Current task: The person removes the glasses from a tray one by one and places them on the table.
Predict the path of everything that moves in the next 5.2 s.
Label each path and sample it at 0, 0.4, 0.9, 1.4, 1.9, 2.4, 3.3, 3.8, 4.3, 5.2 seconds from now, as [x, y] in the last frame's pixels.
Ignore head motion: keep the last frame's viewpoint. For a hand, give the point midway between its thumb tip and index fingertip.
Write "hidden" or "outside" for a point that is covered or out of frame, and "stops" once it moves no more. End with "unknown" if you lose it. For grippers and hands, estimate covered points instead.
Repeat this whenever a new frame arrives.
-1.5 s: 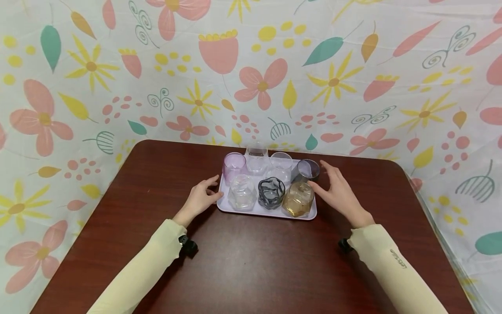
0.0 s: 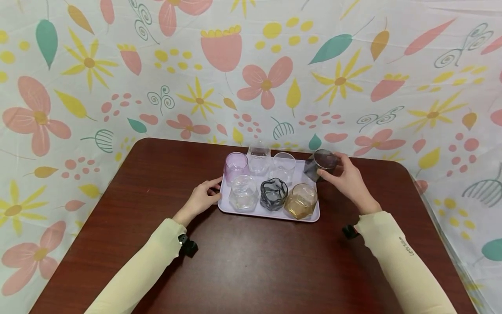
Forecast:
smoky gray glass: [320, 165] [329, 160] [331, 156] stops
right hand: [335, 162] [344, 155] [346, 152] [346, 151] [348, 152] [353, 163] [334, 182] [322, 195] [315, 201] [313, 200]

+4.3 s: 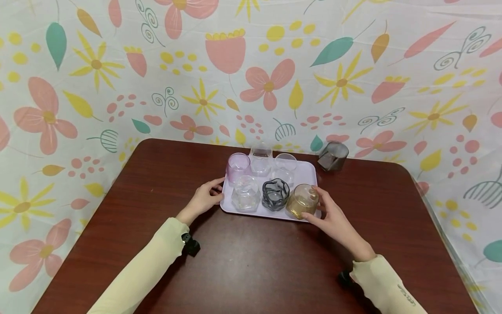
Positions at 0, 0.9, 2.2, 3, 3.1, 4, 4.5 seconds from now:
amber glass: [303, 201] [303, 201] [317, 200] [337, 201] [339, 201] [355, 199] [363, 192]
right hand: [316, 201] [314, 200] [328, 197] [348, 199] [351, 199] [369, 196] [376, 190]

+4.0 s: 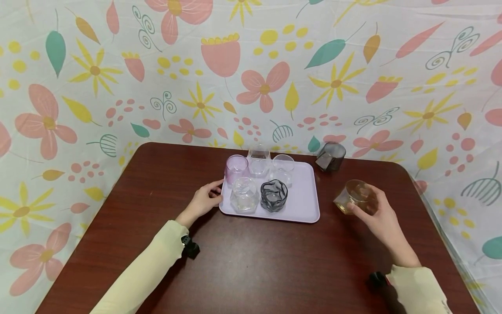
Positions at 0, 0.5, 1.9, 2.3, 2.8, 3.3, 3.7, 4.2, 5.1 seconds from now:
amber glass: [353, 198] [360, 192] [361, 171] [362, 164] [359, 161] stops
right hand: [366, 195] [373, 189] [374, 167] [374, 161] [371, 156] [370, 153] [369, 153] [371, 154] [375, 161]

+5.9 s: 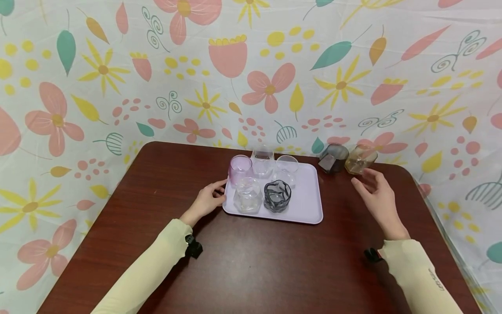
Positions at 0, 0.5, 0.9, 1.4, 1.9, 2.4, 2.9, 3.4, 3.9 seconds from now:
right hand: [368, 175] [355, 182] [344, 188] [327, 193] [309, 195] [295, 194] [287, 192] stops

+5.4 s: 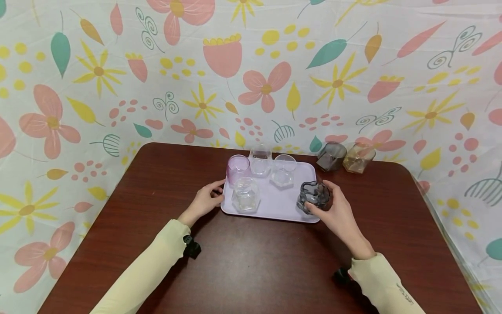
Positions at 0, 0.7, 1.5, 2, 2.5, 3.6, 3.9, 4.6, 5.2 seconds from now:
dark wavy glass: [313, 198] [336, 197] [358, 197] [370, 195] [380, 191] [388, 174] [389, 168] [386, 162] [384, 162]
right hand: [325, 193] [348, 191] [371, 190] [383, 187] [395, 185] [405, 166] [403, 161] [399, 156] [397, 156]

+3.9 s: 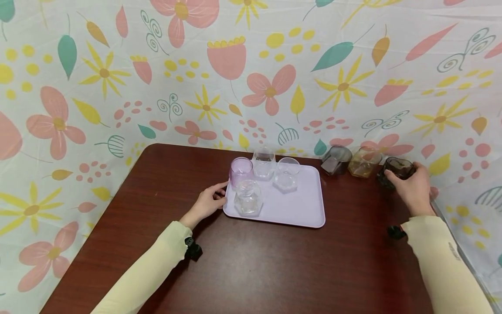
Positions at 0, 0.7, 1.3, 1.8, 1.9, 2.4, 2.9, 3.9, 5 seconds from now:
right hand: [410, 166] [407, 160] [404, 161] [408, 162] [409, 163] [409, 169] [401, 174] [365, 179] [319, 172]

